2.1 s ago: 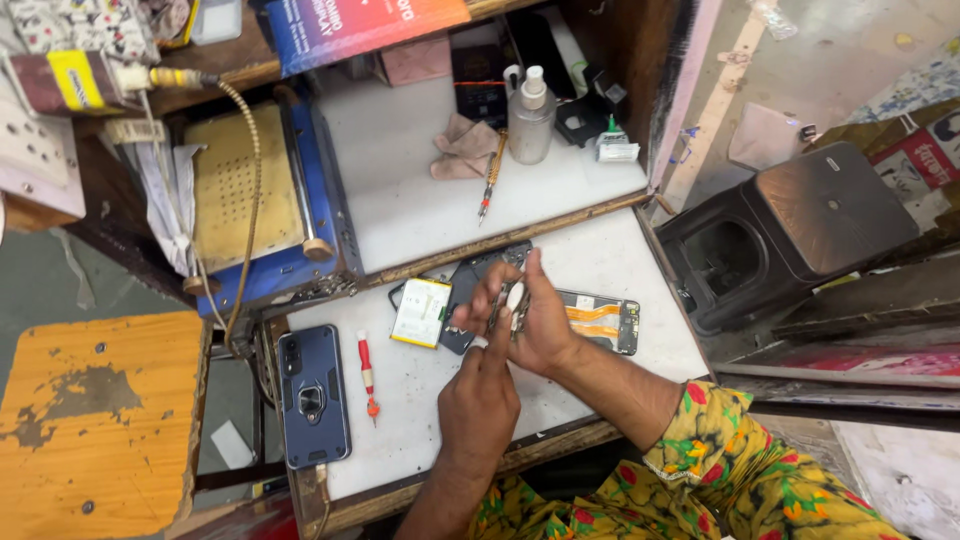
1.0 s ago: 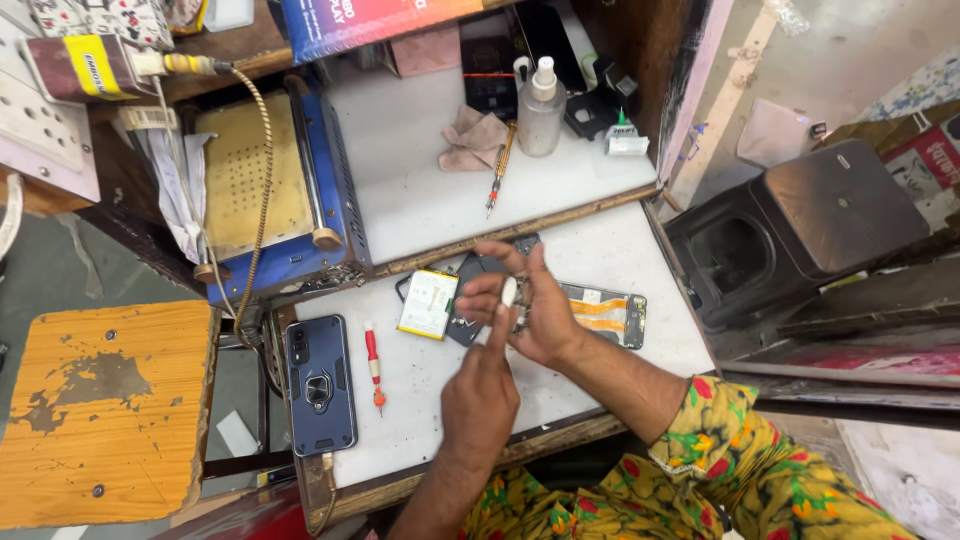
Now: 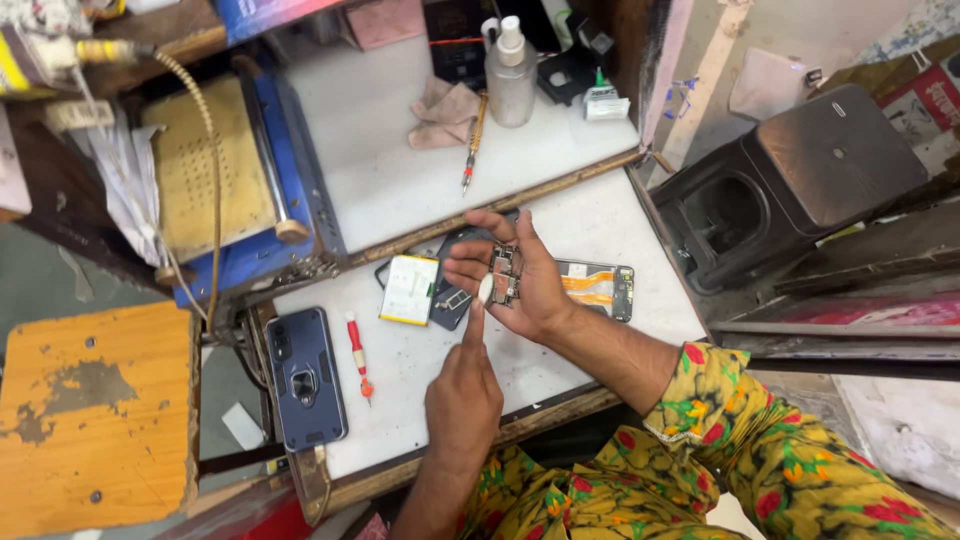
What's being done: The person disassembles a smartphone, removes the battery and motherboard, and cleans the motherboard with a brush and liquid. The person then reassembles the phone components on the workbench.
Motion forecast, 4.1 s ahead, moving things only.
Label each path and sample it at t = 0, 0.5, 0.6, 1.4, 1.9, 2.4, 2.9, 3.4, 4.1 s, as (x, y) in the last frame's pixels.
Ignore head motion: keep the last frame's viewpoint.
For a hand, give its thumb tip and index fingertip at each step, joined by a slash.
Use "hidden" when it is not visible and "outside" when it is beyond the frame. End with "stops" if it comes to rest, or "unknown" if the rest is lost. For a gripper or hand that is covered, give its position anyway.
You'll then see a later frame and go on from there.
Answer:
white toothbrush: (478, 314) (486, 308) (514, 320) (515, 308) (358, 359) (362, 349) stops
phone motherboard with copper shield: (504, 274) (514, 263) (515, 264) (509, 268) (516, 256) (505, 261) (476, 295) (426, 282) (474, 233)
left hand: (485, 352)/(475, 302) (495, 351)/(493, 309) (496, 352)/(498, 309) (502, 350)/(504, 302) (365, 386)/(349, 346) (374, 371)/(353, 349) (492, 333)/(463, 296) (452, 315)/(428, 301) (409, 368)/(399, 355)
right hand: (529, 210)/(473, 218) (540, 198)/(514, 236) (539, 198)/(516, 240) (535, 198)/(511, 249) (551, 189)/(501, 224) (522, 201)/(481, 220) (484, 235)/(436, 248) (461, 290)/(420, 247) (484, 234)/(465, 212)

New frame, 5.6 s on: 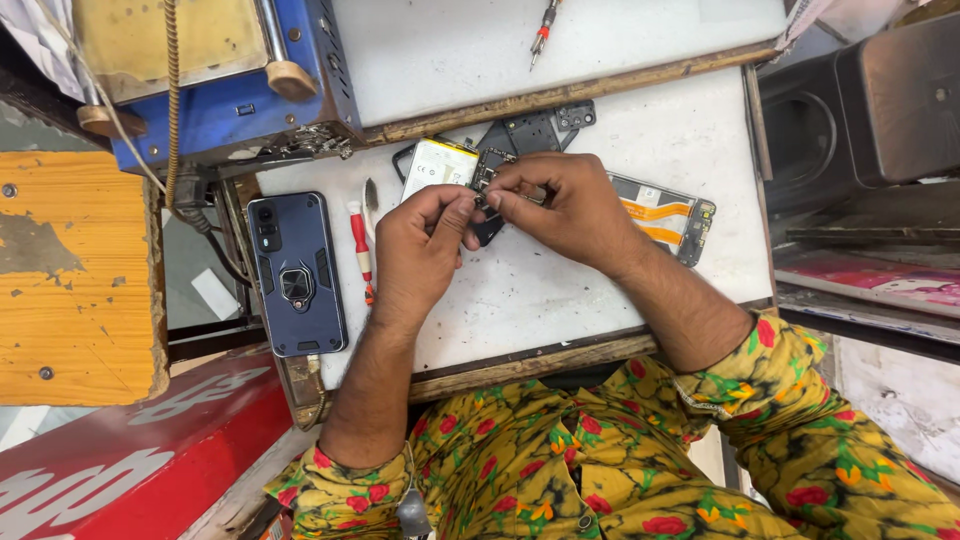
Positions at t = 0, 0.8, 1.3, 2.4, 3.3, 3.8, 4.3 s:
phone motherboard with copper shield: (494, 171) (536, 154) (508, 204) (481, 204) stops
phone display frame with orange flex cables: (648, 218) (648, 218) (648, 218) (645, 214) (592, 254) (591, 266) (591, 283)
small camera module: (478, 199) (444, 196) hidden hidden hidden hidden hidden
left hand: (469, 204)/(476, 198) (454, 203)/(447, 180) (487, 227)/(488, 202) (493, 220)/(476, 186) (509, 237)/(509, 209) (513, 244)/(513, 221) (516, 240)/(514, 218)
right hand: (493, 199)/(492, 189) (519, 171)/(510, 142) (501, 223)/(483, 165) (679, 217)/(635, 155) (632, 236)/(563, 189) (641, 259)/(562, 186) (643, 290)/(562, 191)

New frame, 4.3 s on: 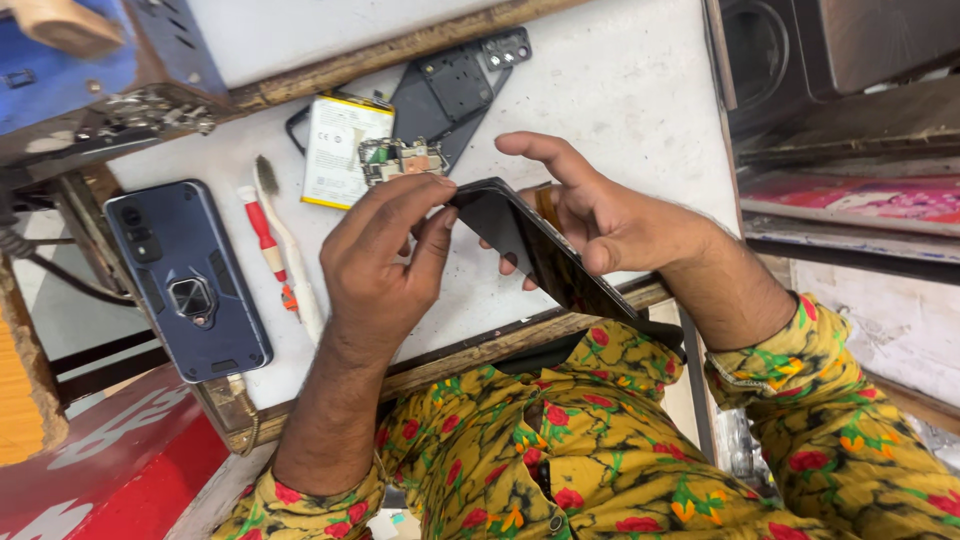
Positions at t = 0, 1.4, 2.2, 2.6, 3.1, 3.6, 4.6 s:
phone display frame with orange flex cables: (543, 252) (597, 189) (595, 192) (588, 175) (569, 178) (523, 171) (556, 200)
left hand: (451, 210)/(442, 184) (590, 302)/(534, 260) (585, 323)/(553, 289) (472, 304)/(481, 283) (554, 291)/(526, 233) (508, 272)/(502, 228) (393, 205)/(378, 147)
right hand: (603, 261)/(498, 142) (678, 131)/(561, 78) (678, 156)/(575, 74) (653, 179)/(595, 55) (598, 209)/(591, 56) (569, 160)/(546, 98) (516, 147)/(509, 135)

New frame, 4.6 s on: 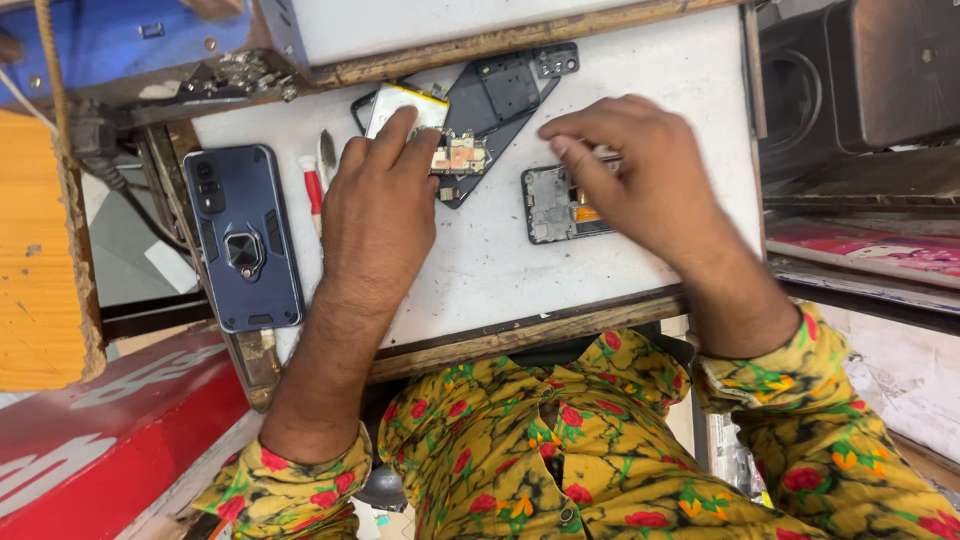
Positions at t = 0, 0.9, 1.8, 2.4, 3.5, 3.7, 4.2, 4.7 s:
phone motherboard with copper shield: (454, 153) (508, 198) (524, 175) (531, 157) (513, 167) stops
phone display frame with orange flex cables: (588, 201) (607, 197) stops
left hand: (435, 191)/(429, 135) (491, 234)/(474, 189) (295, 221)/(278, 201) (203, 102)/(167, 82) (172, 90)/(165, 75) (158, 86)/(157, 75) (205, 88)/(196, 81) (182, 96)/(178, 86)
right hand: (557, 147)/(552, 137) (538, 192)/(498, 150) (551, 181)/(521, 125) (557, 171)/(535, 114) (550, 162)/(519, 124) stops

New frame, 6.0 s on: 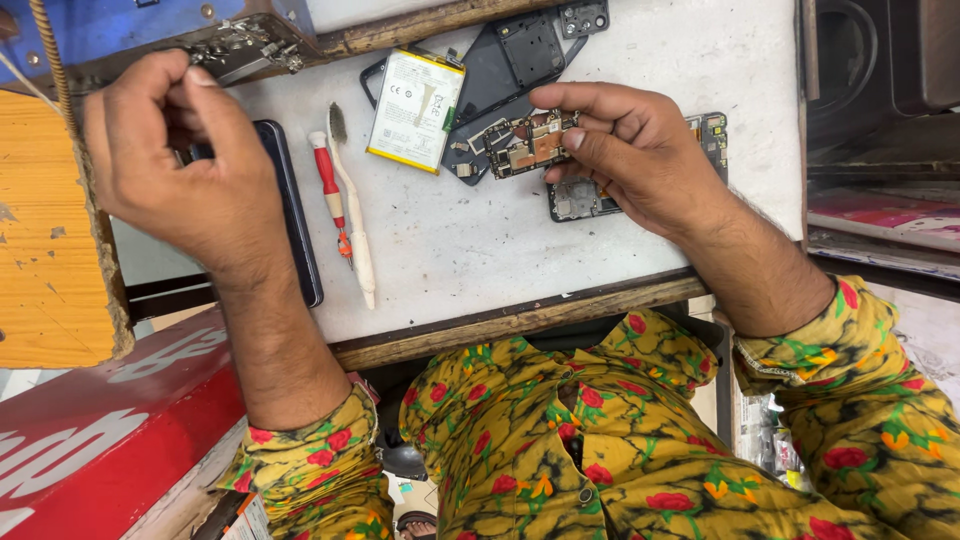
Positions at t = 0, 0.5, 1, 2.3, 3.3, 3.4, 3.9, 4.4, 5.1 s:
phone motherboard with copper shield: (533, 143) (533, 142) (534, 142) (534, 138) (533, 144) (539, 133) (534, 114) stops
left hand: (188, 83)/(186, 62) (189, 63)/(184, 50) (182, 63)/(178, 60) (320, 106)/(317, 97) (311, 132)/(302, 110) (349, 148)/(341, 136) (511, 153)/(505, 136) (511, 155)/(512, 138) (513, 152)/(514, 136)
right hand: (571, 137)/(538, 96) (571, 138)/(538, 97) (570, 137)/(539, 97) (572, 138)/(546, 97) (572, 137)/(547, 106) (573, 134)/(556, 106) (570, 132)/(548, 65) (571, 139)/(546, 75) (568, 139)/(548, 73)

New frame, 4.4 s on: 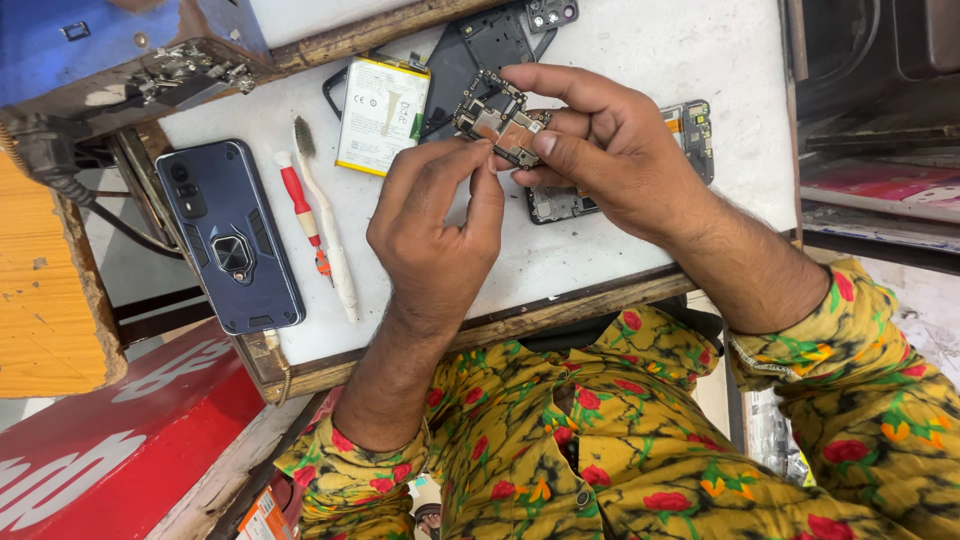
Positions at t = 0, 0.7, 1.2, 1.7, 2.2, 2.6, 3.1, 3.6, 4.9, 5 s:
left hand: (482, 161)/(480, 145) (484, 157)/(482, 143) (484, 166)/(481, 156) (485, 163)/(482, 150) (502, 168)/(495, 152) stops

